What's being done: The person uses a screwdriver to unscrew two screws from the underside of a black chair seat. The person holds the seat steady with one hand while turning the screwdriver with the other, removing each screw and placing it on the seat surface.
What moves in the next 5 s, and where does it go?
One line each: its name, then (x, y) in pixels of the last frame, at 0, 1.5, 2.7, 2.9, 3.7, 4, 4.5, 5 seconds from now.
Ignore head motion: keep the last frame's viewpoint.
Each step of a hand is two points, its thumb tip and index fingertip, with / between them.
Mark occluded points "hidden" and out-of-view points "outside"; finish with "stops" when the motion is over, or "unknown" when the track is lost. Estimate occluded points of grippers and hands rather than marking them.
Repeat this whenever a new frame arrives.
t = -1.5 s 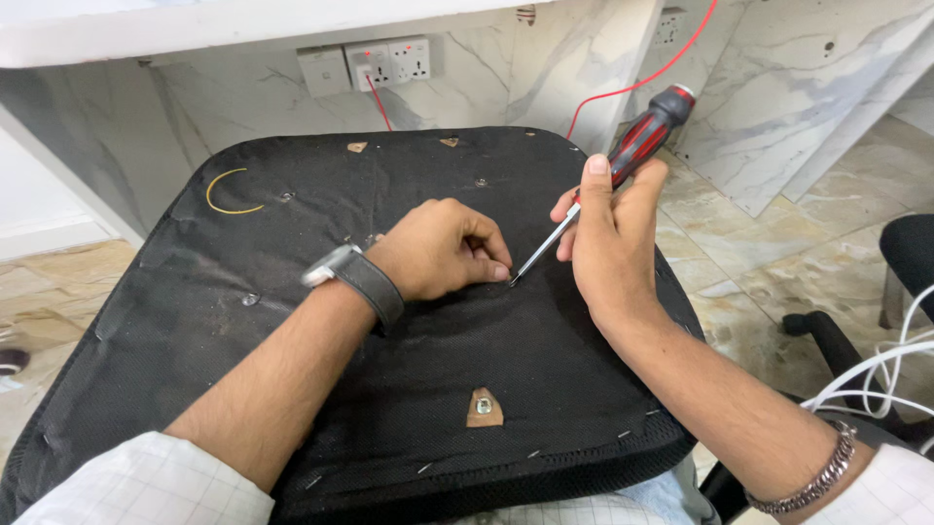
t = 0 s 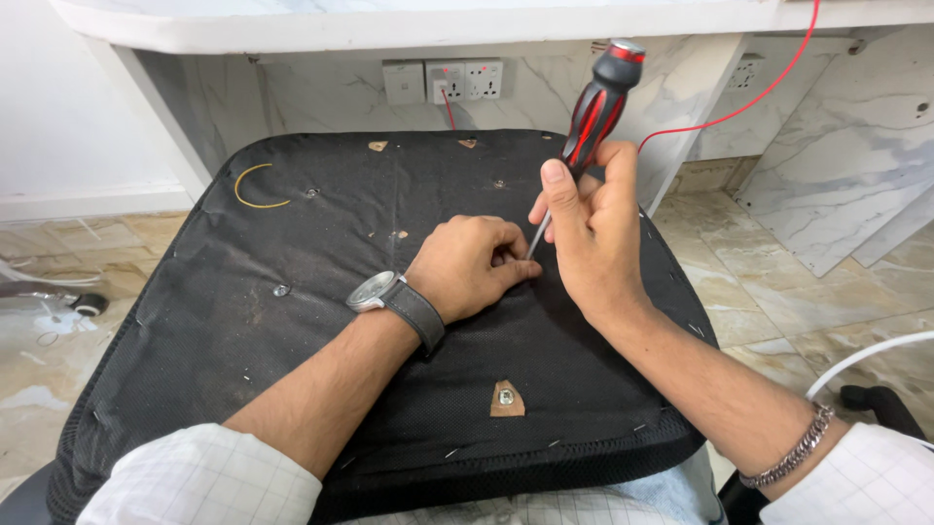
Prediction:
red and black screwdriver: (579, 149) (545, 144) (545, 145) (541, 141) (520, 145) (527, 163) (542, 160) (550, 154)
left hand: (537, 273)/(517, 266) (517, 269)/(507, 261) (511, 271)/(504, 261) (511, 272)/(503, 264) (513, 265)/(506, 259) (514, 268)/(499, 264) (510, 274)/(499, 264) (507, 274)/(499, 263)
right hand: (552, 170)/(573, 166) (526, 161)/(537, 164) (515, 159)/(529, 163) (515, 167)/(537, 165) (520, 162)/(516, 169) (505, 210)/(517, 210) (524, 206)/(502, 213) (514, 217)/(514, 222)

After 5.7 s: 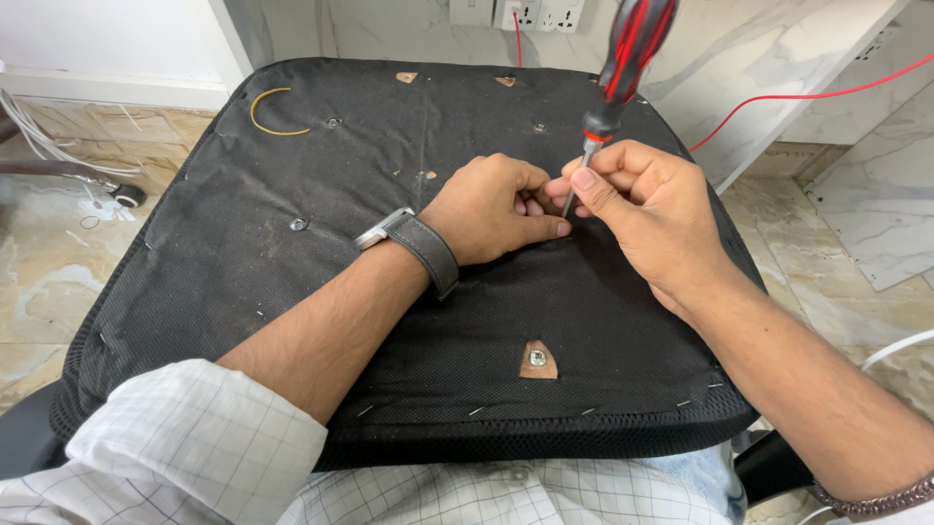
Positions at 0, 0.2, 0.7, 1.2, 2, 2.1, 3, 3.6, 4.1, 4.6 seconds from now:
red and black screwdriver: (607, 105) (596, 104) (609, 98) (602, 98) (653, 23) (676, 11) outside outside outside (666, 88)
left hand: (565, 233)/(552, 219) (564, 233)/(552, 217) (568, 229)/(556, 219) (575, 221)/(546, 221) (628, 79)/(629, 117) (646, 50)/(646, 105) outside/(739, 13) outside/(726, 24) (671, 3)/(674, 56) (601, 221)/(582, 191)
right hand: (578, 173)/(570, 178) (572, 177)/(566, 177) (579, 170)/(565, 168) (573, 184)/(571, 169) (629, 115)/(637, 103) (648, 92)/(651, 79) outside outside outside/(668, 8) (622, 116)/(620, 144)

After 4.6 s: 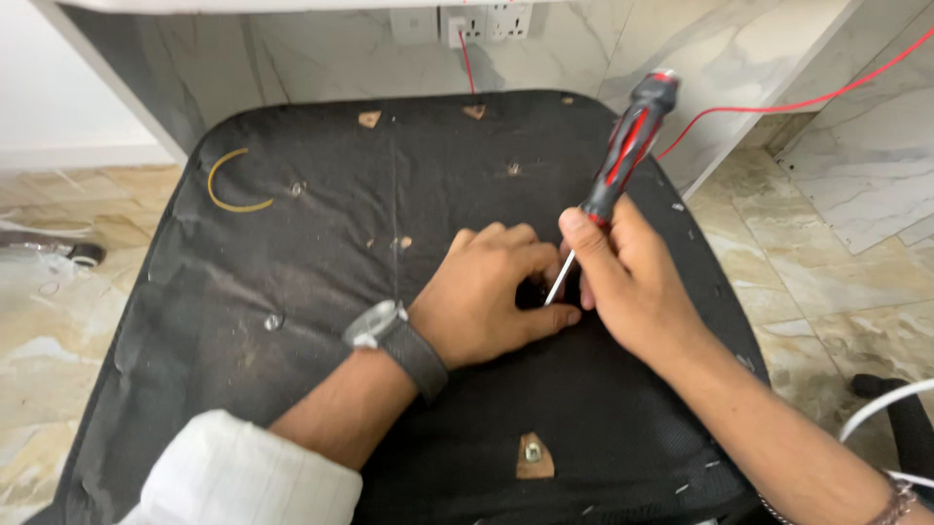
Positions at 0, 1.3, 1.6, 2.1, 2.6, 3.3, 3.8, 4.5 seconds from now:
red and black screwdriver: (607, 190) (556, 192) (522, 195) (522, 203) (550, 197) (594, 202) (592, 204) (575, 210)
left hand: (568, 318)/(546, 291) (540, 298)/(519, 278) (542, 303)/(524, 283) (538, 306)/(509, 295) (538, 304)/(515, 295) (536, 314)/(522, 296) (529, 313)/(524, 298) (530, 302)/(515, 298)
right hand: (571, 220)/(575, 238) (522, 254)/(526, 251) (521, 256)/(518, 261) (516, 269)/(517, 270) (532, 252)/(527, 252) (554, 235)/(547, 239) (577, 220)/(557, 246) (541, 237)/(535, 251)

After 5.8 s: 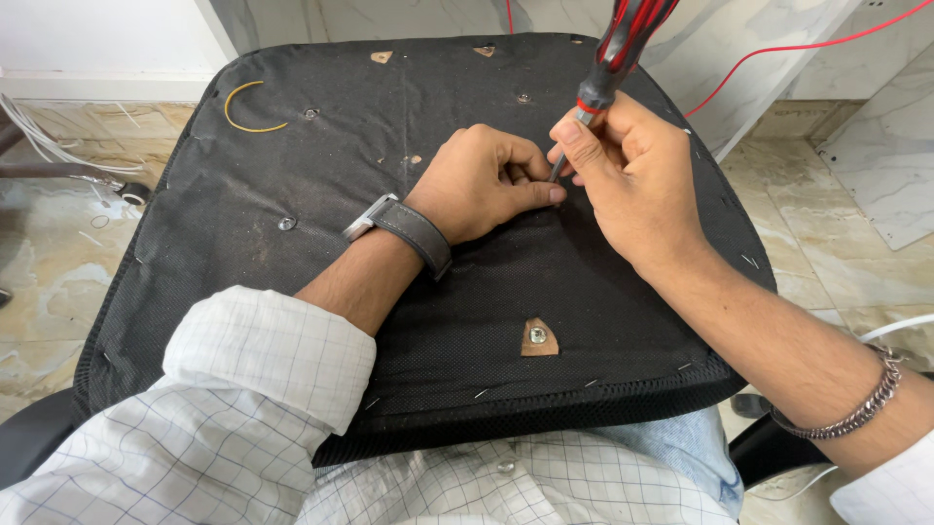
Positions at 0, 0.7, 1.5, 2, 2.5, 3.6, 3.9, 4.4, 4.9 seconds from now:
red and black screwdriver: (601, 82) (629, 62) (616, 65) (603, 69) (597, 62) (607, 63) (605, 54) (613, 55) (635, 47)
left hand: (559, 197)/(542, 196) (560, 194)/(551, 185) (559, 199)/(547, 194) (557, 197)/(544, 189) (561, 203)/(546, 192) (563, 204)/(546, 196) (562, 204)/(548, 195) (561, 200)/(538, 201) (577, 179)/(561, 176)
right hand: (561, 125)/(561, 137) (582, 108)/(580, 124) (563, 124)/(562, 134) (558, 130)/(570, 122) (556, 137)/(570, 146) (558, 149)/(574, 146) (573, 138)/(569, 143) (583, 122)/(567, 132) (581, 120)/(573, 130)

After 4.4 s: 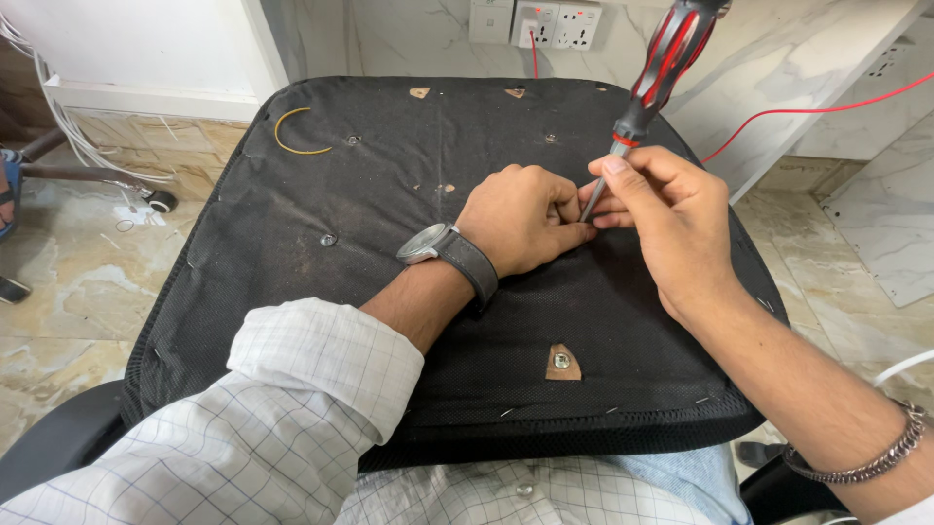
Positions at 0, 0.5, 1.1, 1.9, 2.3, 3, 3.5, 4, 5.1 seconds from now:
red and black screwdriver: (642, 111) (663, 105) (640, 113) (641, 114) (637, 109) (624, 106) (614, 110) (631, 115) (622, 114)
left hand: (584, 236)/(562, 235) (602, 217)/(586, 213) (600, 223)/(572, 217) (600, 233)/(570, 224) (597, 233)/(567, 226) (594, 230)/(564, 223) (596, 230)/(568, 224) (593, 235)/(567, 227) (591, 238)/(562, 224)
right hand: (612, 167)/(595, 175) (609, 165)/(602, 173) (606, 172)/(591, 181) (597, 178)/(597, 179) (603, 172)/(594, 176) (598, 173)/(587, 168) (586, 184)/(590, 185) (590, 179)/(597, 182) (596, 179)/(587, 181)

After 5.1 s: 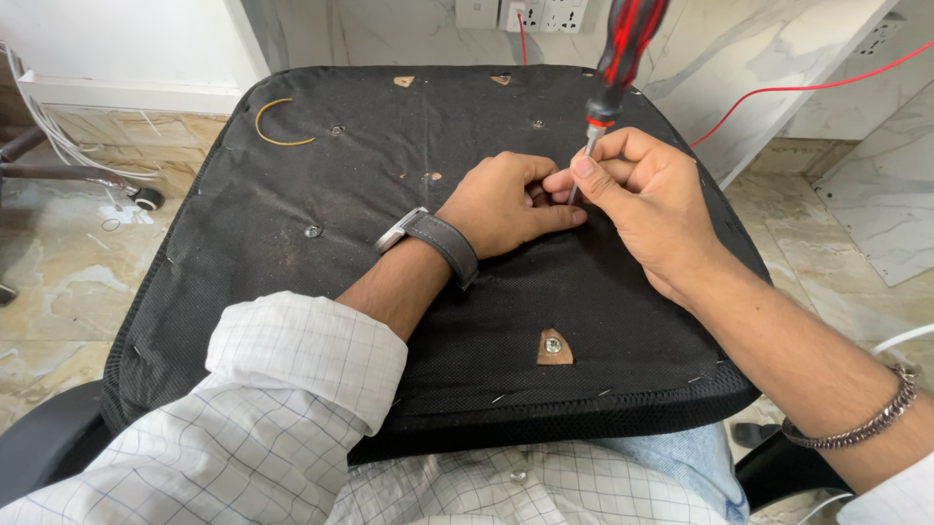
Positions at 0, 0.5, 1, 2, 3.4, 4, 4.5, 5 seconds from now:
red and black screwdriver: (609, 93) (611, 90) (612, 90) (623, 90) (629, 82) (614, 87) stops

